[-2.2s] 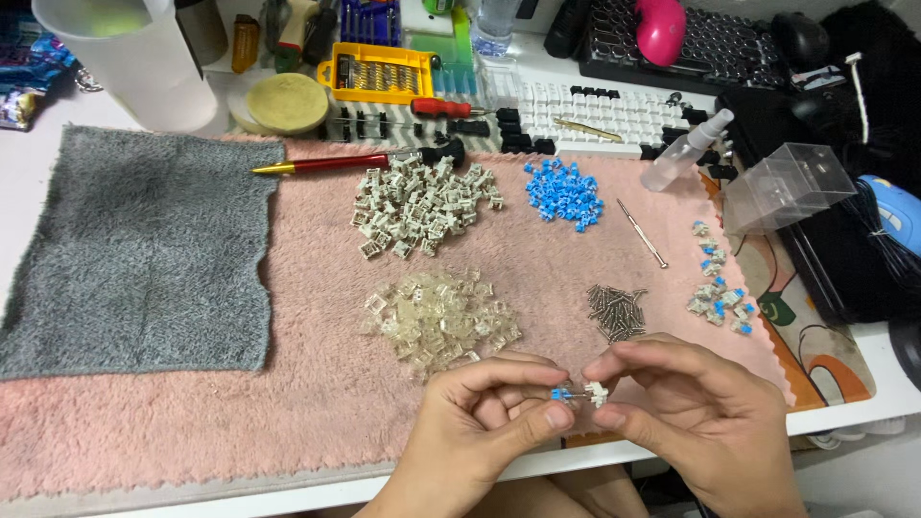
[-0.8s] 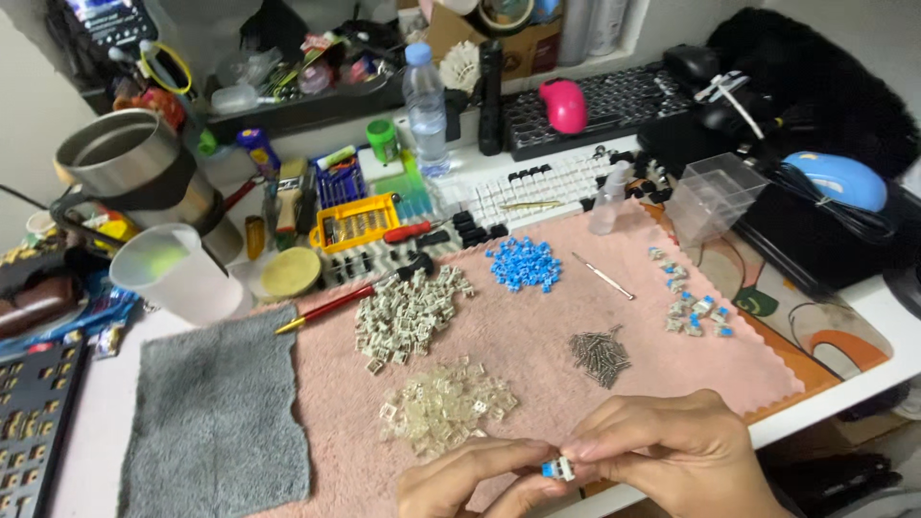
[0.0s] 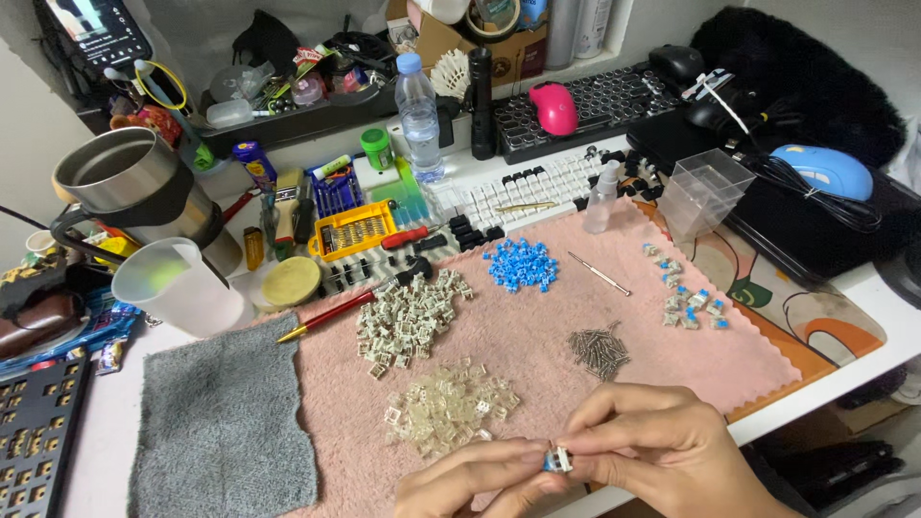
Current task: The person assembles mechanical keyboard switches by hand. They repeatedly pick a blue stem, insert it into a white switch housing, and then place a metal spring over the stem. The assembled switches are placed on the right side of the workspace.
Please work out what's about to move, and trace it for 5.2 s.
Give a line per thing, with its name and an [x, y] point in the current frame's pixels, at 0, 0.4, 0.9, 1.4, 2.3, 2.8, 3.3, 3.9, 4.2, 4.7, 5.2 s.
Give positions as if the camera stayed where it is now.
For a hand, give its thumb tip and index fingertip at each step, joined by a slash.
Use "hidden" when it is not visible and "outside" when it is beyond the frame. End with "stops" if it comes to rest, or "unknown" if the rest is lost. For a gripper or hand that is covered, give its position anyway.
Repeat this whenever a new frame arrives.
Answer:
blue stem in clear top housing with spring: [551, 460] [551, 462] [561, 472] [560, 481] [577, 447] [571, 460] [570, 460] hidden hidden hidden hidden
white switch bottom housing: [563, 459] [561, 463] [569, 471] [572, 480] [590, 443] [583, 469] [578, 463] [581, 465] [581, 466] [571, 421] [686, 289]
left hand: [559, 483]/[546, 459] [541, 486]/[547, 451] [567, 491]/[555, 474] [576, 498]/[538, 409] [532, 458]/[522, 411] [544, 481]/[549, 459] [563, 485]/[561, 465] [571, 472]/[575, 466] [578, 472]/[587, 464] [564, 458]/[580, 422] [488, 421]/[500, 411]
right hand: [571, 469]/[561, 447] [565, 474]/[549, 456] [584, 479]/[565, 460] [595, 489]/[579, 475] [591, 464]/[596, 418] [585, 482]/[594, 444] [580, 471]/[584, 434] [582, 473]/[600, 419] [577, 486]/[588, 433] [579, 437]/[579, 417] [691, 298]/[682, 277]

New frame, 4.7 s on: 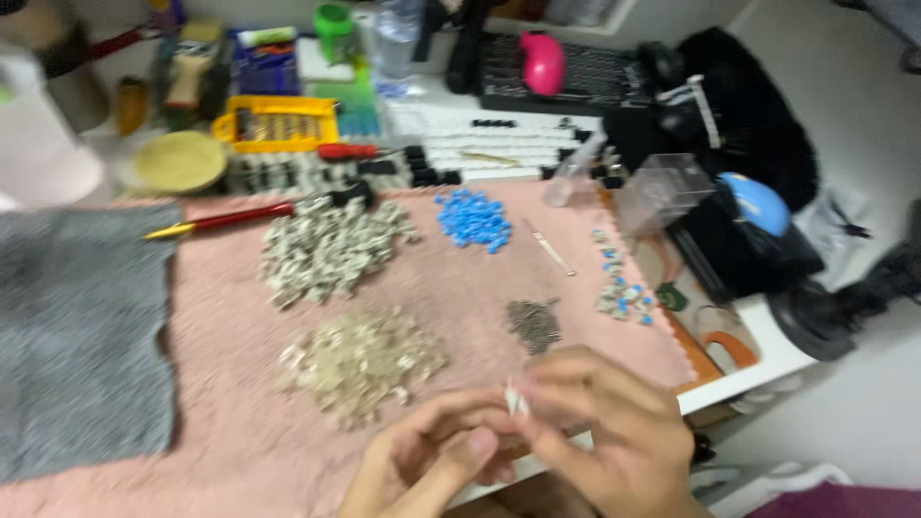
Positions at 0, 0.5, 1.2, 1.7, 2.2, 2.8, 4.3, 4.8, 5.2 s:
white switch bottom housing: [515, 400] [625, 281] hidden hidden hidden hidden hidden hidden hidden
white switch bottom housing: hidden hidden hidden [400, 242] [469, 387] hidden [473, 388] stops
clear switch top housing: hidden hidden hidden hidden hidden [426, 358] [445, 401] [462, 413] [466, 413]
blue switch stem: hidden hidden hidden hidden hidden hidden [483, 256] [489, 402] [478, 410]
left hand: [488, 436]/[507, 398] [411, 385]/[427, 376] [265, 372]/[263, 377] [219, 377]/[201, 411] [267, 373]/[262, 369] [384, 382]/[390, 364] [451, 426]/[442, 394] [467, 444]/[465, 409] [471, 444]/[470, 411]
right hand: [522, 418]/[524, 396] [627, 291]/[624, 269] [461, 320]/[448, 306] [406, 241]/[405, 235] [473, 389]/[473, 387] [427, 356]/[429, 359] [486, 264]/[484, 259] [505, 408]/[496, 396] [489, 422]/[486, 401]

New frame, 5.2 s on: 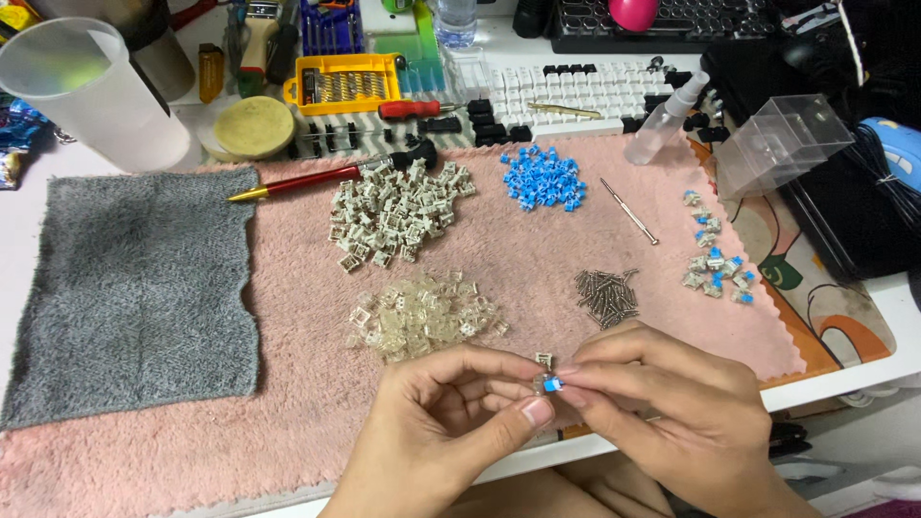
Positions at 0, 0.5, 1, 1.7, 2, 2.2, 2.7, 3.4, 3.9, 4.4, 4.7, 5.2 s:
clear switch top housing: [540, 386] [531, 364] [495, 337] [551, 377] [555, 385] [560, 391] [566, 412] [562, 401] [563, 405] [552, 399] [539, 396] [530, 386]
blue switch stem: [553, 384] [561, 392] [578, 331] [571, 377] [559, 388] [563, 391] [566, 414] [564, 402] [565, 406] [552, 401] [537, 396] [529, 386]
left hand: [544, 419]/[544, 384] [537, 386]/[533, 355] [500, 353]/[496, 337] [559, 392]/[555, 372] [560, 397]/[559, 375] [562, 405]/[564, 379] [565, 425]/[572, 403] [563, 419]/[563, 398] [567, 420]/[564, 403] [567, 420]/[565, 383] [538, 417]/[544, 387] [520, 402]/[534, 372]
right hand: [565, 398]/[562, 376] [553, 370]/[559, 364] [598, 356]/[585, 334] [586, 397]/[578, 356] [574, 406]/[574, 372] [572, 412]/[574, 372] [571, 433]/[569, 416] [576, 413]/[573, 422] [574, 420]/[574, 422] [576, 416]/[566, 420] [658, 313]/[644, 300] [654, 317]/[642, 305]

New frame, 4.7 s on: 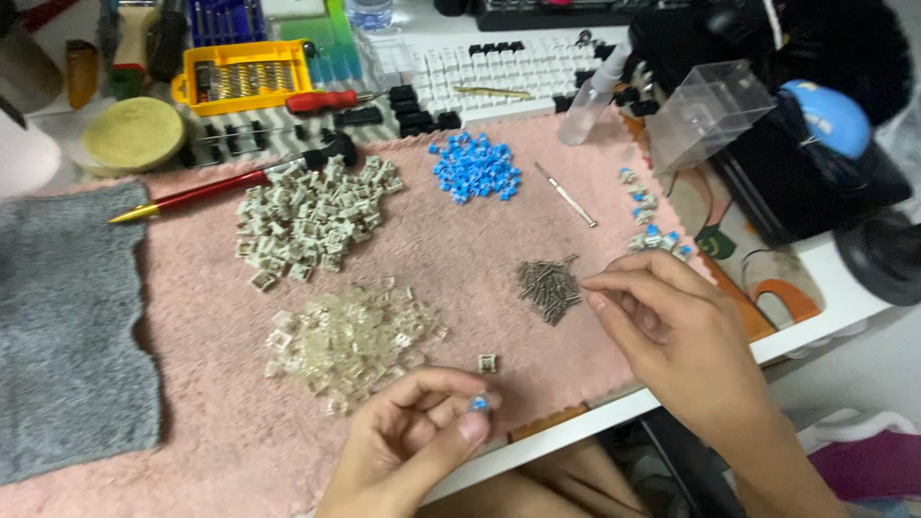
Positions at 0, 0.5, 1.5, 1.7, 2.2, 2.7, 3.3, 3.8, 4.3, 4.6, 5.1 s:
white switch bottom housing: [488, 363] [488, 363] [488, 363] [488, 363] [488, 363] [488, 363] [489, 366] [524, 360] [532, 368] [523, 373] [530, 376]
clear switch top housing: [481, 404] [473, 393] [489, 384] [487, 394] [489, 411] [488, 411] [458, 378] [463, 381] [463, 390] [469, 398] [469, 403]
blue switch stem: [479, 404] [472, 393] [487, 386] [488, 394] [487, 411] [486, 411] [459, 378] [462, 381] [461, 390] [466, 399] [469, 403]
small metal spring: hidden [581, 289] [579, 270] [572, 323] [504, 408] [503, 410] [472, 376] [481, 380] [480, 388] [482, 395] [484, 400]
left hand: [481, 428]/[486, 394] [463, 412]/[477, 377] [482, 407]/[495, 368] [491, 424]/[495, 382] [497, 442]/[499, 394] [497, 443]/[500, 396] [455, 404]/[469, 362] [468, 411]/[474, 367] [473, 418]/[475, 376] [482, 430]/[476, 387] [485, 433]/[478, 393]
right hand: [596, 302]/[582, 290] [594, 305]/[582, 293] [593, 286]/[581, 259] [583, 340]/[578, 332] [514, 422]/[518, 401] [508, 420]/[514, 388] [485, 386]/[473, 368] [521, 391]/[500, 353] [537, 390]/[530, 373] [531, 403]/[513, 372] [535, 403]/[524, 368]

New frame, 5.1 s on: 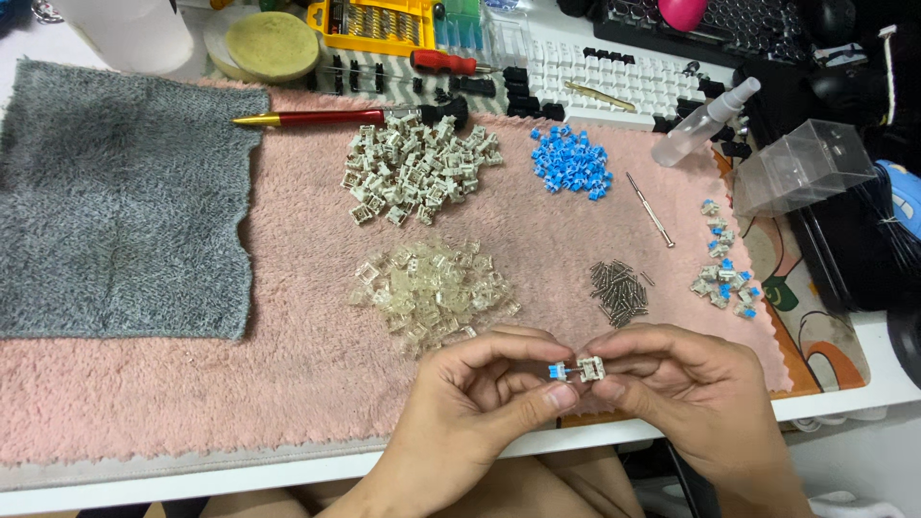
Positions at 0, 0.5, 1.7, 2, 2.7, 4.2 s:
white switch bottom housing: [591, 368] [590, 374] [583, 388] [584, 395] [570, 445] hidden
clear switch top housing: [557, 371] [562, 377] [580, 392] [587, 405] [585, 466] [584, 399]
blue switch stem: [555, 371] [559, 377] [573, 393] [579, 407] [581, 466] [580, 399]
left hand: [569, 402]/[567, 364] [573, 406]/[573, 367] [598, 419]/[595, 385] [606, 438]/[600, 399] [591, 491]/[596, 452] [599, 422]/[627, 401]
right hand: [599, 393]/[595, 357] [600, 397]/[596, 363] [597, 404]/[598, 386] [604, 412]/[603, 399] [600, 479]/[617, 487] [578, 394]/[578, 361]

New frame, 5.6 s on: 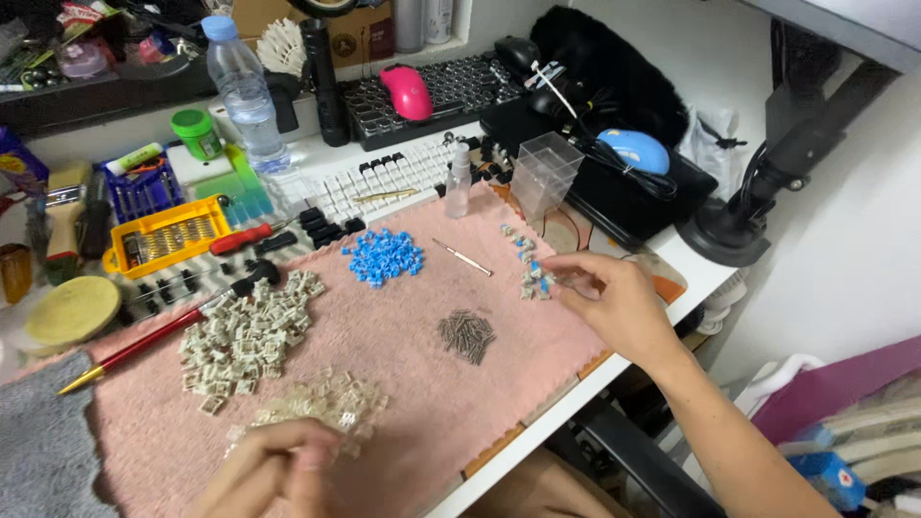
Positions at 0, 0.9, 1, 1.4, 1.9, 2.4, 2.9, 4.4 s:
white switch bottom housing: hidden hidden hidden [301, 326] [416, 414] hidden hidden [387, 422]
clear switch top housing: hidden hidden hidden hidden hidden [370, 412] [374, 440] [401, 443]
left hand: [314, 442]/[348, 483] [121, 432]/outside [111, 439]/outside [117, 440]/outside [111, 479]/[124, 479] [161, 452]/[179, 440] [360, 464]/[384, 432] [397, 463]/[407, 443]
right hand: [553, 291]/[539, 268] [337, 333]/[324, 322] [305, 346]/[282, 331] [300, 336]/[307, 329] [420, 433]/[418, 420] [371, 433]/[370, 406] [391, 447]/[366, 431] [426, 287]/[415, 278]

